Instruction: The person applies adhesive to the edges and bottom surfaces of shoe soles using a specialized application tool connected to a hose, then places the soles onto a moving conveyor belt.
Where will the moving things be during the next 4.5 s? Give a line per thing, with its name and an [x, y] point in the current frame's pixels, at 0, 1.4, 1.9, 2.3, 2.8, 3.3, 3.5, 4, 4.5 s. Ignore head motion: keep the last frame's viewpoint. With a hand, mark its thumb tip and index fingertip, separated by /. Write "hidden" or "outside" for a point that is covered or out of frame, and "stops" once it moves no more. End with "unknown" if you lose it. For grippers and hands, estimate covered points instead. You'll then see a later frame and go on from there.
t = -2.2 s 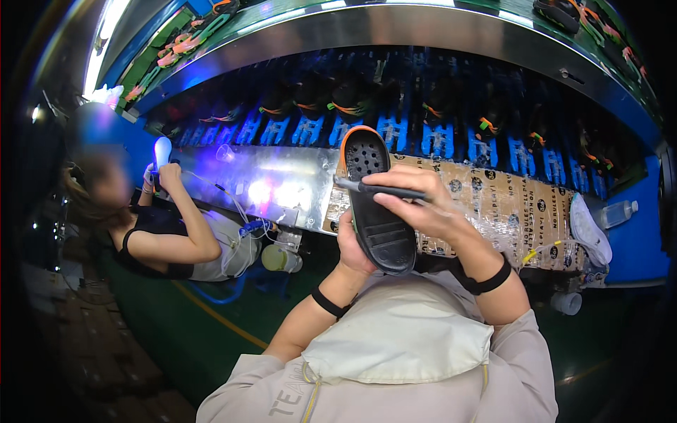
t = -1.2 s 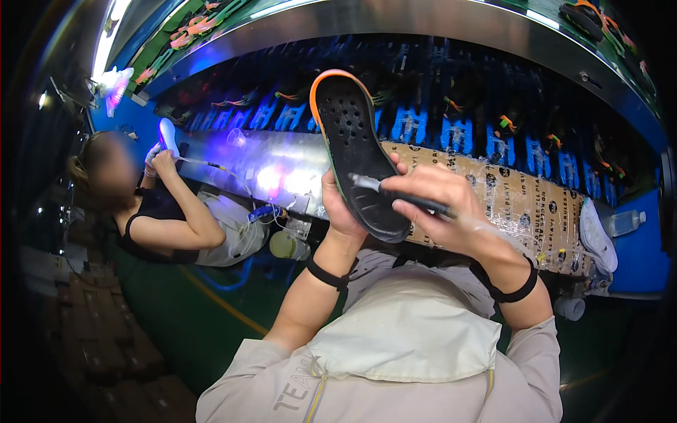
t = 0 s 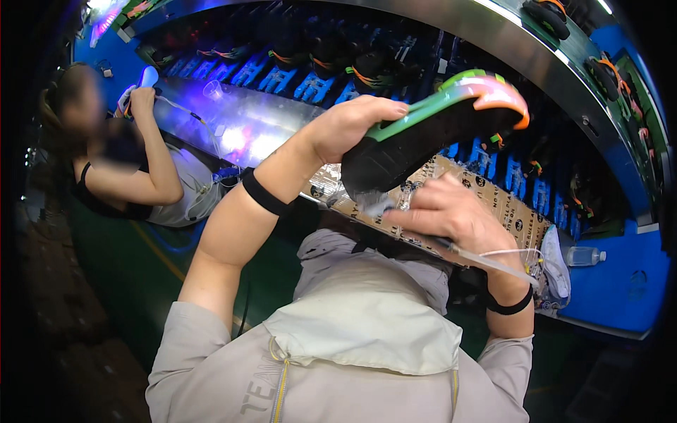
glue brush with hose: [407, 222] [427, 145] [424, 172] [425, 184] [440, 203] [447, 204] [447, 206] [443, 204] [445, 210]
black sole with orange and green trim: [434, 132] [384, 161] [373, 164] [368, 159] [363, 158] [364, 148] outside outside outside
left hand: [395, 109]/[419, 121] [354, 145]/[399, 155] [350, 166]/[372, 154] [350, 168]/[366, 148] [334, 155]/[360, 149] [297, 139]/[363, 132] outside outside outside
right hand: [412, 241]/[392, 221] [418, 158]/[417, 131] [414, 170]/[409, 163] [418, 185]/[413, 179] [434, 206]/[434, 196] [447, 209]/[449, 199] [444, 210]/[447, 199] [440, 210]/[444, 200] [445, 217]/[446, 205]

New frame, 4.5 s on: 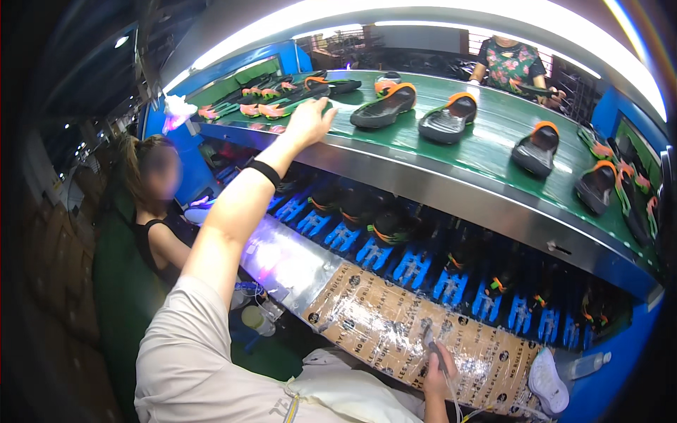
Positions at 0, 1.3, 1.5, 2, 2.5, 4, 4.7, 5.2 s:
glue brush with hose: [435, 350] [429, 331] [403, 320] [377, 298] [372, 299] [333, 324] [321, 346] [338, 327]
black sole with orange and green trim: [286, 108] [318, 274] [333, 308] [338, 315] [344, 322] [305, 287] [287, 254] [353, 270]
left hand: [336, 113]/[327, 99] [325, 254]/[350, 257] [324, 281]/[368, 291] unknown
right hand: [434, 356]/[437, 346] [425, 332]/[427, 322] [396, 320]/[398, 311] [367, 298]/[369, 289] [361, 296]/[366, 286] [324, 332]/[320, 316] [321, 347]/[312, 327] [341, 332]/[329, 315]

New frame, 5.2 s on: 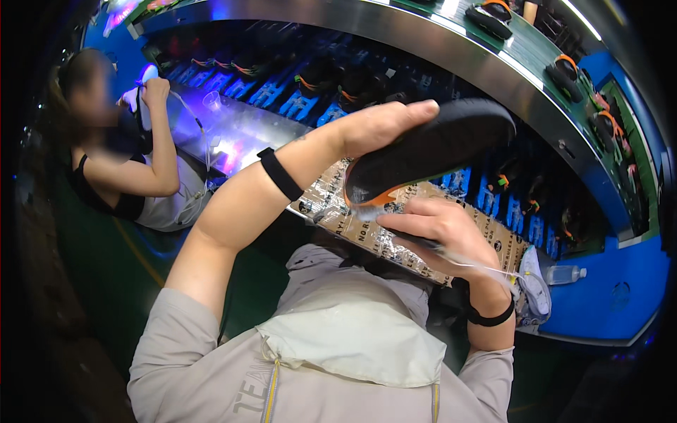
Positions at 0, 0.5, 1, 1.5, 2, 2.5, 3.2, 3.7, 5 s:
glue brush with hose: [400, 226] [397, 223] [441, 203] [397, 186] [363, 217] [374, 174] [369, 196] [362, 225] [392, 226]
black sole with orange and green trim: [428, 150] [418, 171] [318, 185] [351, 205] [355, 190] [358, 190] [352, 168] [338, 143] [419, 147]
left hand: [432, 104]/[441, 138] [453, 138]/[425, 164] [274, 160]/[322, 174] [326, 202]/[363, 208] [326, 194]/[362, 192] [328, 189]/[371, 186] [320, 171]/[367, 164] [304, 155]/[358, 147] [373, 117]/[408, 138]
right hand: [400, 232]/[388, 212] [394, 237]/[379, 216] [434, 204]/[433, 193] [389, 183]/[389, 180] [358, 219]/[360, 208] [369, 177]/[373, 157] [365, 198]/[363, 181] [359, 238]/[351, 220] [395, 246]/[385, 221]

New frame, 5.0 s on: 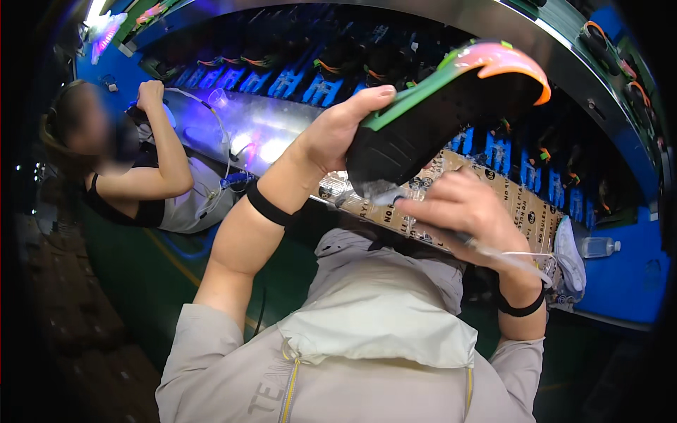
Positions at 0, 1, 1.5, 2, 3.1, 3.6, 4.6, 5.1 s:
glue brush with hose: [415, 211] [397, 205] [421, 220] [442, 233] [417, 208] [392, 237] [465, 199] [459, 197]
black sole with orange and green trim: [439, 116] [357, 92] [407, 100] [445, 156] [401, 158] [389, 167] outside outside
left hand: [381, 88]/[425, 107] [304, 107]/[397, 102] [347, 89]/[427, 110] [421, 115]/[436, 135] [370, 140]/[411, 156] [359, 149]/[402, 159] outside outside
right hand: [420, 234]/[406, 207] [393, 218]/[389, 190] [413, 245]/[401, 220] [431, 241]/[416, 218] [427, 210]/[421, 189] [396, 239]/[383, 216] [461, 199]/[464, 187] [455, 200]/[461, 187]

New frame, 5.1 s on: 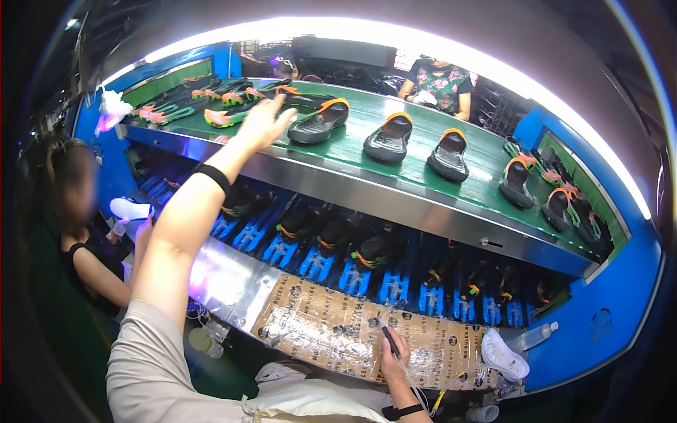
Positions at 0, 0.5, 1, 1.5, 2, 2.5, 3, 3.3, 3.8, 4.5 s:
glue brush with hose: [388, 338] [388, 338] [383, 341] [387, 337] [398, 330] [346, 315] [340, 311] [328, 314] [340, 309] [306, 344]
black sole with orange and green trim: [233, 115] [234, 114] [228, 112] [220, 118] [261, 280] [311, 329] [316, 333] [316, 331] [315, 330] [290, 313]
left hand: [291, 120]/[284, 97] [228, 122]/[229, 122] [229, 122]/[231, 120] [228, 124]/[213, 113] [262, 271]/[285, 263] [287, 304]/[327, 305] [293, 307]/[332, 310] [295, 308]/[331, 308] [287, 301]/[326, 300] [262, 286]/[306, 286]
right hand: [385, 341]/[389, 330] [385, 340]/[388, 330] [380, 342]/[381, 332] [384, 337]/[386, 327] [390, 329]/[391, 323] [338, 318]/[337, 309] [333, 312]/[334, 304] [322, 318]/[325, 307] [330, 319]/[331, 306] [304, 347]/[299, 334]

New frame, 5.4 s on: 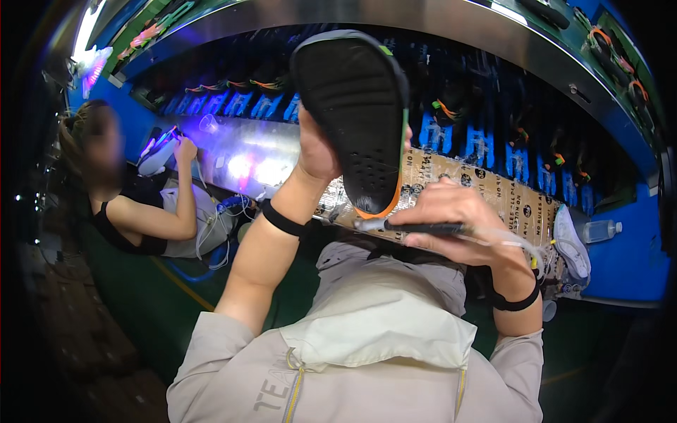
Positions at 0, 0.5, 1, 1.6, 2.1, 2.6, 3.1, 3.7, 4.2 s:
glue brush with hose: [413, 226] [425, 214] [413, 207] [447, 185] [414, 156] [401, 166] [390, 144] [379, 180] [379, 204]
black sole with orange and green trim: [354, 118] [440, 137] [431, 150] [337, 198] [379, 192] [375, 179] [373, 172] [359, 155] [331, 136]
left hand: [289, 98]/[388, 88] [448, 83]/[451, 128] [461, 106]/[438, 143] [297, 184]/[348, 194] [351, 200]/[389, 195] [342, 180]/[388, 171] [338, 175]/[384, 164] [321, 168]/[365, 154] [295, 149]/[362, 137]
right hand: [404, 236]/[394, 214] [422, 219]/[406, 201] [413, 219]/[398, 203] [440, 186]/[438, 177] [398, 156]/[401, 149] [394, 171]/[396, 157] [385, 157]/[383, 140] [369, 196]/[365, 178] [371, 237]/[361, 219]

